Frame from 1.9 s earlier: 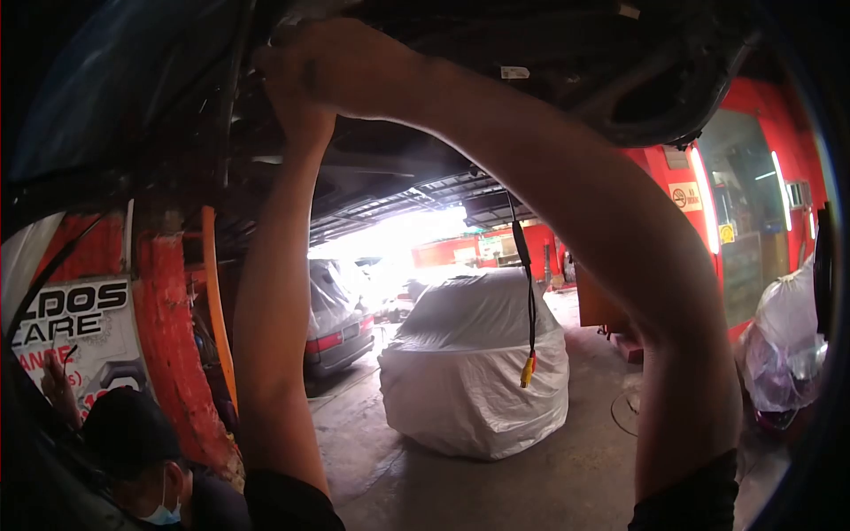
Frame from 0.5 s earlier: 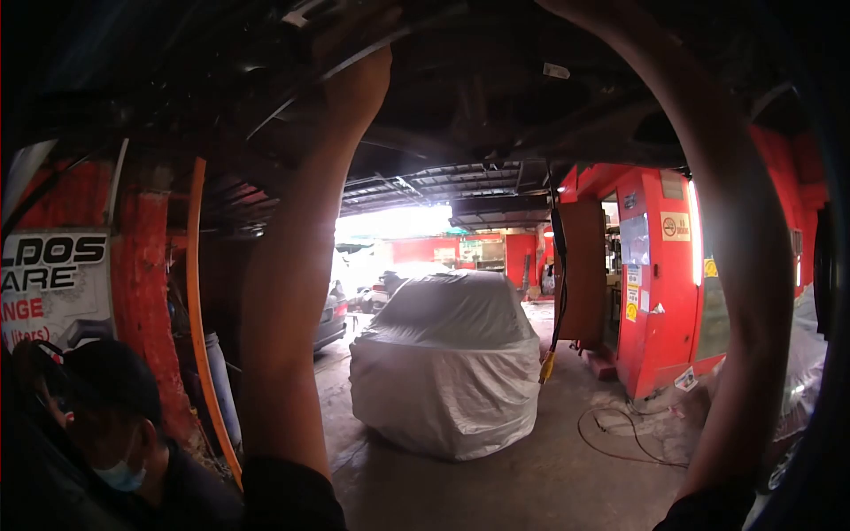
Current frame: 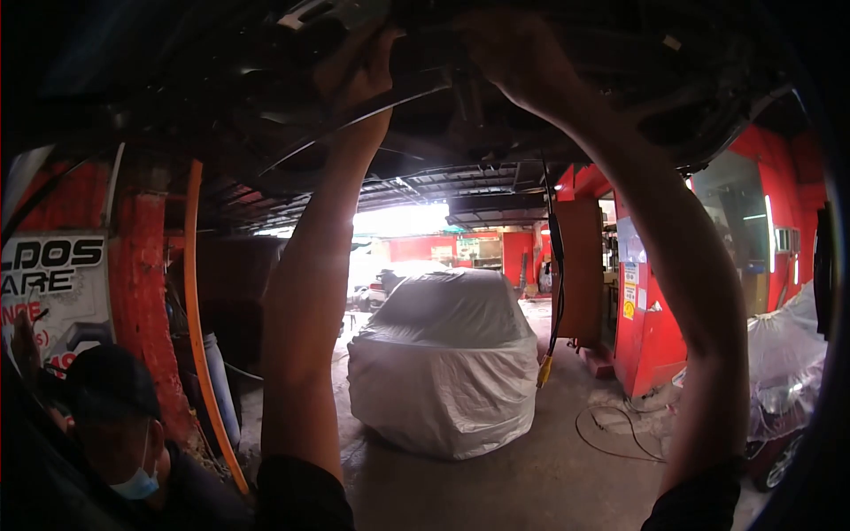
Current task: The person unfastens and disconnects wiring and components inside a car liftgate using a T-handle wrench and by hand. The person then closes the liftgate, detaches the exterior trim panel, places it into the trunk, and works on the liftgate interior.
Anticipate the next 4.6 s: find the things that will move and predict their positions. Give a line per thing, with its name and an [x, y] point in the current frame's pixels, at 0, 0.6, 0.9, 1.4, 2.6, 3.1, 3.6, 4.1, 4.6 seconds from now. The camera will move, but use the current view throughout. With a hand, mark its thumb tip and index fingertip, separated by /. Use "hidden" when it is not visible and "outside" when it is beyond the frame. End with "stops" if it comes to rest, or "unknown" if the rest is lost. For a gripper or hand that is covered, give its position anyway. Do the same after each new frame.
metal T-handle wrench: [352, 121] [364, 118] [378, 142] [373, 197] [401, 458] outside hidden hidden hidden
left hand: [399, 26]/[386, 9] [395, 56]/[382, 42] [402, 69]/[387, 56] [399, 114]/[383, 95] [420, 436]/[417, 428] outside outside unknown
right hand: [474, 46]/[469, 42] [442, 57]/[431, 39] [445, 63]/[438, 45] [442, 43]/[436, 52] [454, 383]/[448, 387] outside outside unknown

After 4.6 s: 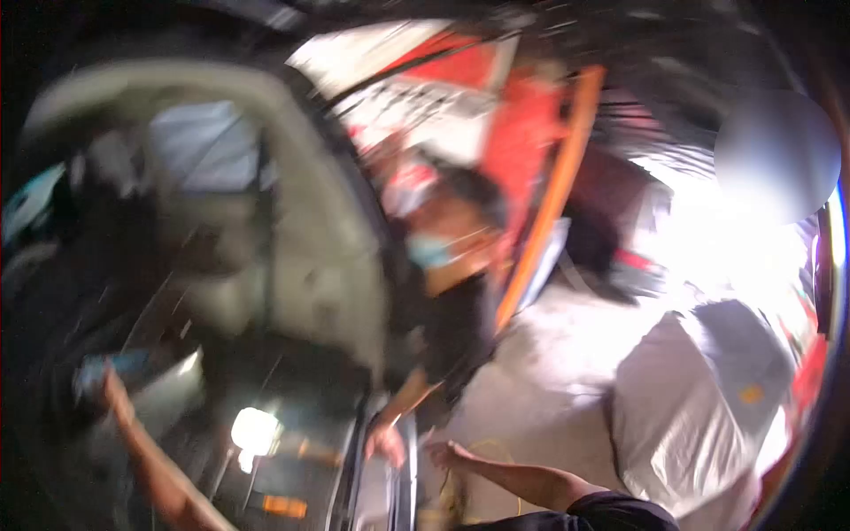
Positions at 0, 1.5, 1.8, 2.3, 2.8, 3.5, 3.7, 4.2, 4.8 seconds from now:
black module with bracket and white connector: hidden hidden hidden hidden hidden hidden hidden [769, 132] [775, 149]

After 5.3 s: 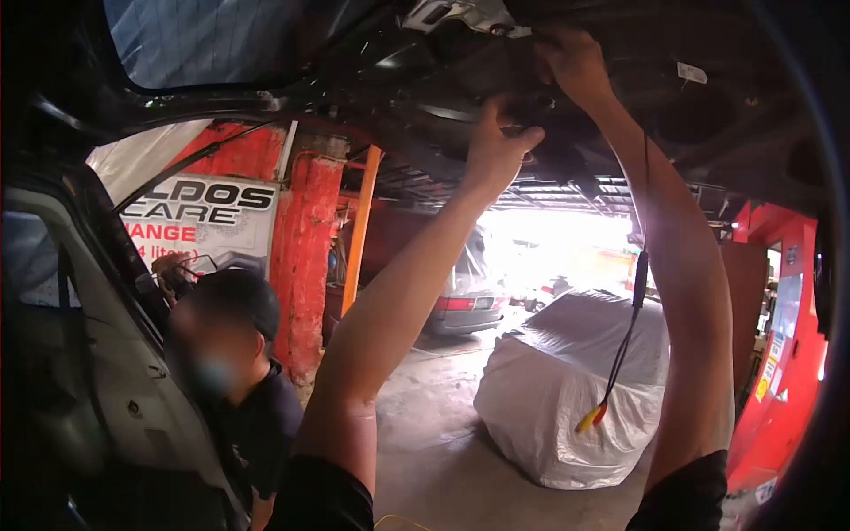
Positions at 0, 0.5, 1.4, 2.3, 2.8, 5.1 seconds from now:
black module with bracket and white connector: [555, 149] [521, 146] [482, 107] [522, 97] [533, 75] [559, 151]
left hand: [543, 130]/[515, 95] [499, 120]/[506, 94] [524, 40]/[510, 36] [536, 31]/[528, 25] [527, 23]/[515, 15] [532, 76]/[520, 67]
right hand: [539, 41]/[537, 28] [533, 53]/[533, 32] [530, 119]/[531, 101] [497, 75]/[520, 52] [502, 78]/[528, 55] [487, 116]/[481, 104]

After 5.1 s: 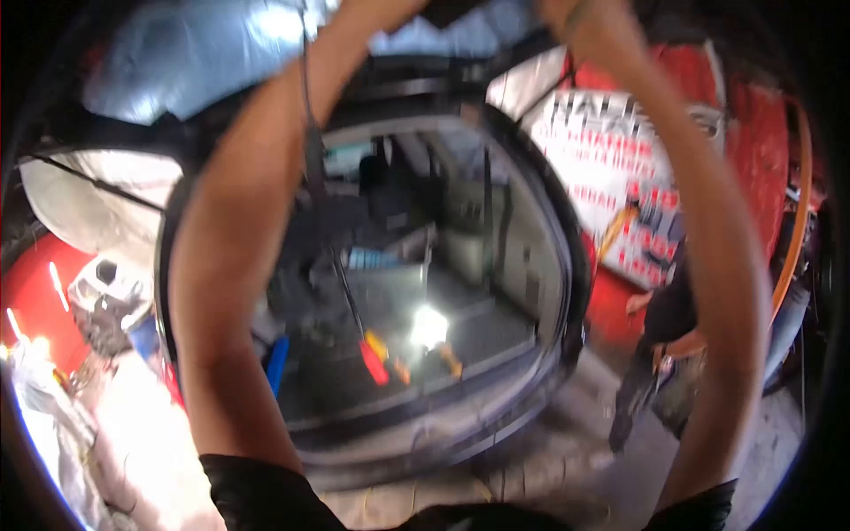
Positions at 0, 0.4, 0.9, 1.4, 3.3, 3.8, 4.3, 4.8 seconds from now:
black module with bracket and white connector: [449, 11] outside outside outside hidden outside [499, 53] [559, 145]

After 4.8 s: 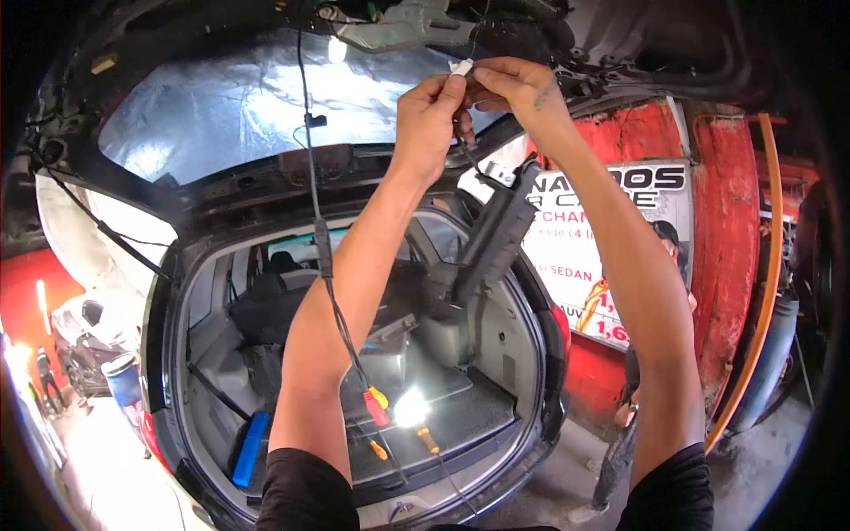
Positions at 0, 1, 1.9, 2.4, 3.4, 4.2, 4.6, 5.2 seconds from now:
black module with bracket and white connector: [497, 236] [514, 279] [488, 260] [507, 278] [479, 263] [478, 265] [465, 318] [470, 422]
left hand: [462, 75]/[475, 86] [493, 87]/[512, 106] [495, 92]/[493, 89] [500, 91]/[501, 86] [471, 87]/[461, 74] [480, 87]/[473, 78] [487, 174]/[485, 173] [475, 339]/[469, 323]
right hand: [483, 69]/[474, 66] [507, 74]/[499, 71] [503, 57]/[496, 65] [506, 62]/[501, 64] [485, 58]/[469, 38] [482, 68]/[490, 72] [506, 40]/[510, 43] [472, 420]/[491, 393]

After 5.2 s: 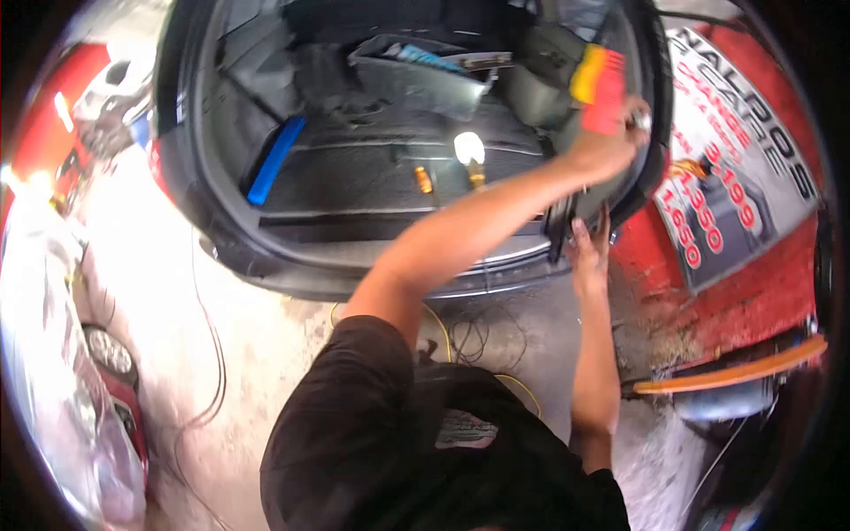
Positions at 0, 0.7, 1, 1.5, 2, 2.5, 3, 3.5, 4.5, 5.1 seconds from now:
black module with bracket and white connector: [576, 216] [437, 161] hidden hidden hidden hidden hidden hidden hidden hidden
left hand: [640, 132]/[642, 110] [449, 157]/[446, 154] [432, 66]/[443, 68] [441, 69]/[438, 68] [516, 114]/[517, 116] [583, 218]/[595, 227] [604, 274]/[610, 287] [622, 355]/[625, 368] [681, 451]/[669, 464] [695, 442]/[682, 458]
right hand: [579, 216]/[603, 195] [448, 180]/[452, 169] [506, 252]/[497, 251] [560, 339]/[561, 336] [759, 331]/[769, 329] unknown

